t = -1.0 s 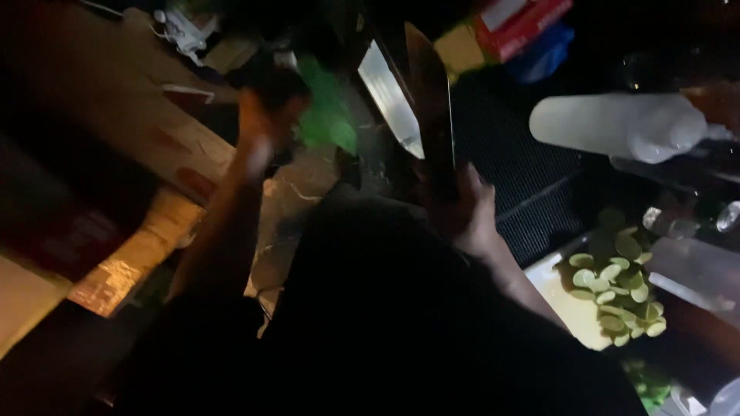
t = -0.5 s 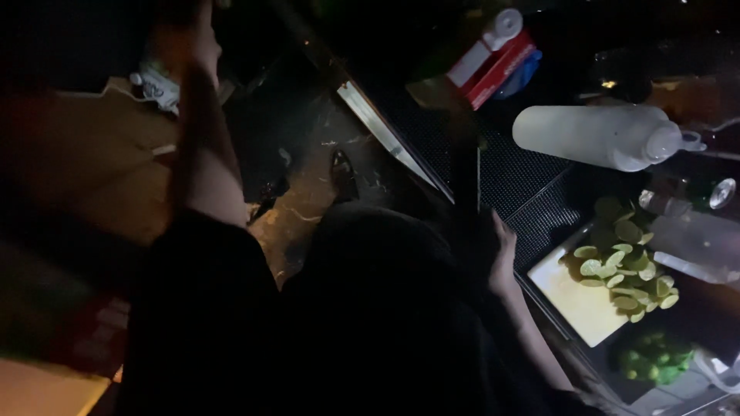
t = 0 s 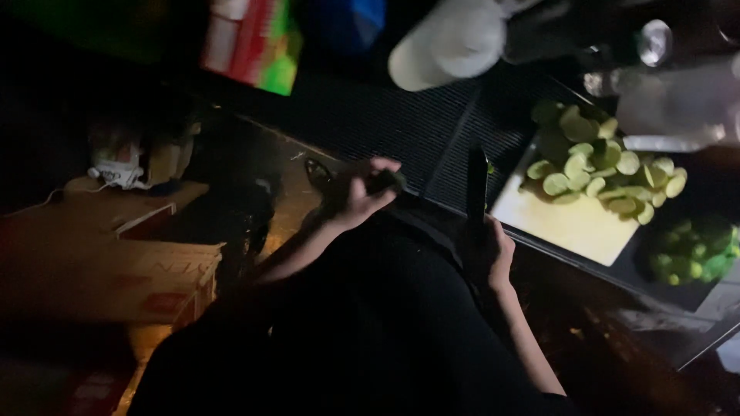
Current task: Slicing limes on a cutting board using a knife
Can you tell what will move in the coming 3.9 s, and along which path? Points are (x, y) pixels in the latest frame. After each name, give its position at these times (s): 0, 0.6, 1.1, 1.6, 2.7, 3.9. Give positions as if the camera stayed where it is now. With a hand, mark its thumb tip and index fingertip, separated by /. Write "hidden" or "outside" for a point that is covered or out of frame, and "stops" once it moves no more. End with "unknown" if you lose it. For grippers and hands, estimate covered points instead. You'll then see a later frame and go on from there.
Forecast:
black-handled kitchen knife: (476, 202) (539, 213) (518, 216) (495, 208) (478, 211) (527, 238)
whole green lime: (387, 183) (502, 147) (491, 154) (488, 162) (489, 166) (516, 162)
left hand: (397, 187)/(396, 167) (517, 155)/(513, 133) (485, 167)/(498, 148) (478, 174)/(501, 163) (475, 168)/(486, 168) (512, 176)/(534, 152)
right hand: (482, 227)/(479, 219) (523, 253)/(539, 236) (504, 258)/(517, 238) (489, 248)/(497, 232) (486, 257)/(488, 239) (516, 274)/(518, 261)

